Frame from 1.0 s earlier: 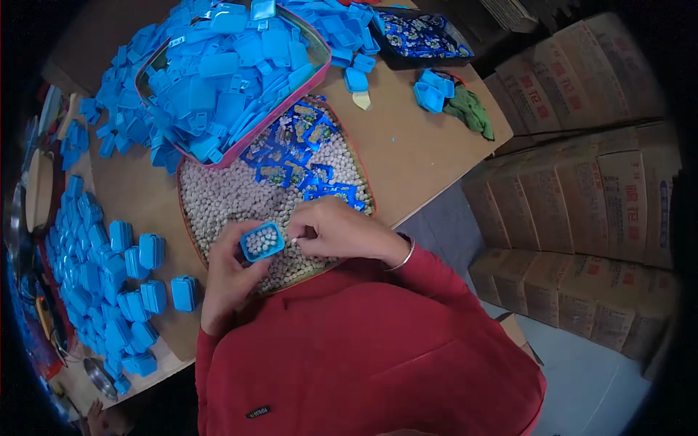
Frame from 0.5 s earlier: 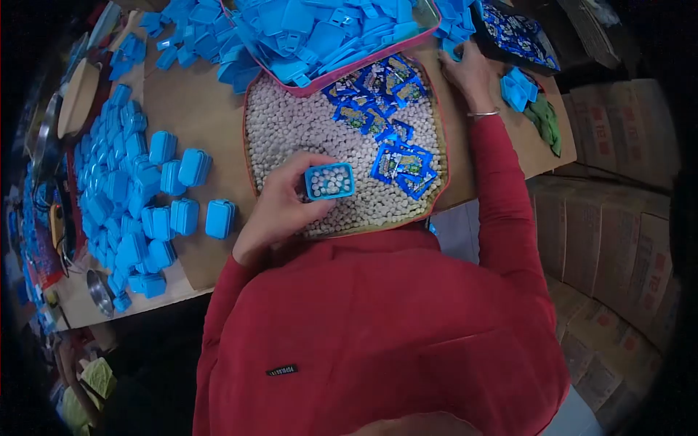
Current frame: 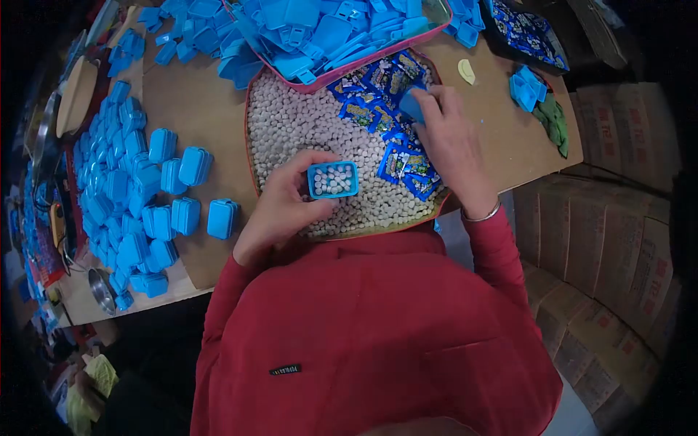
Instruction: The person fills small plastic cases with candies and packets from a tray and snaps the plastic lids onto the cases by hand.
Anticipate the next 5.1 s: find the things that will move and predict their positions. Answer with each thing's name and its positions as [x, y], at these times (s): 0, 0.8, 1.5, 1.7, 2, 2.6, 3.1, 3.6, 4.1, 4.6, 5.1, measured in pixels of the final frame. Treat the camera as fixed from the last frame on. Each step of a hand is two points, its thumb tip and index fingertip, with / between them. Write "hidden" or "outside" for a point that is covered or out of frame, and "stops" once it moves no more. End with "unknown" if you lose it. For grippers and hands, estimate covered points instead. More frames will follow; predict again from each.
small blue plastic case with white candies: [333, 180] [333, 180] [332, 184] [329, 186] [321, 182] [318, 174] [315, 169] [318, 164] [317, 163] [300, 166] [301, 166]
blue plastic inner tray: [412, 106] [422, 125] [332, 183] [330, 184] [322, 182] [317, 173] [314, 168] [315, 163] [313, 162] [294, 165] [297, 165]
small blue printed packet: hidden hidden hidden hidden hidden [360, 116] [318, 167] [320, 161] hidden hidden hidden
small blue printed packet: hidden hidden hidden hidden hidden hidden hidden [394, 132] [318, 162] [298, 163] [301, 164]
blue plastic lid with latch tabs: hidden hidden hidden hidden hidden hidden hidden hidden hidden [324, 28] [358, 118]
left hand: [335, 206]/[338, 165] [334, 204]/[334, 164] [330, 202]/[326, 166] [333, 203]/[326, 164] [319, 183]/[322, 163] [308, 167]/[319, 154] [304, 157]/[317, 142] [309, 165]/[315, 142] [284, 147]/[309, 135] [312, 166]/[301, 142] [315, 165]/[304, 144]
right hand: [426, 121]/[418, 94] [371, 160]/[368, 147] [347, 201]/[326, 161] [347, 199]/[324, 165] [334, 203]/[317, 174] [378, 128]/[371, 116] [373, 125]/[386, 116] [401, 140]/[398, 126] [330, 101]/[339, 76] [366, 33]/[362, 18] [377, 149]/[383, 134]

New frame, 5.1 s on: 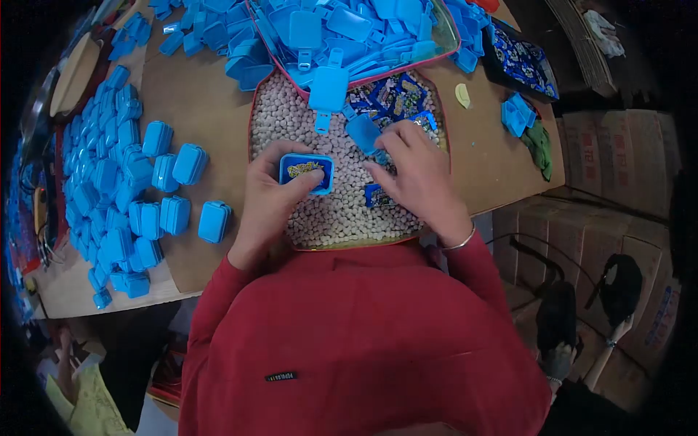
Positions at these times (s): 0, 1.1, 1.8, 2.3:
small blue plastic case with white candies: [306, 174] [330, 176] [328, 169] [330, 167]
blue plastic lid with latch tabs: [364, 133] [336, 180] [328, 179] [330, 186]
left hand: [321, 175]/[311, 153] [334, 202]/[331, 158] [317, 194]/[323, 157] [324, 194]/[311, 139]
right hand: [379, 164]/[387, 151] [356, 201]/[347, 179] [345, 191]/[340, 151] [335, 200]/[342, 141]

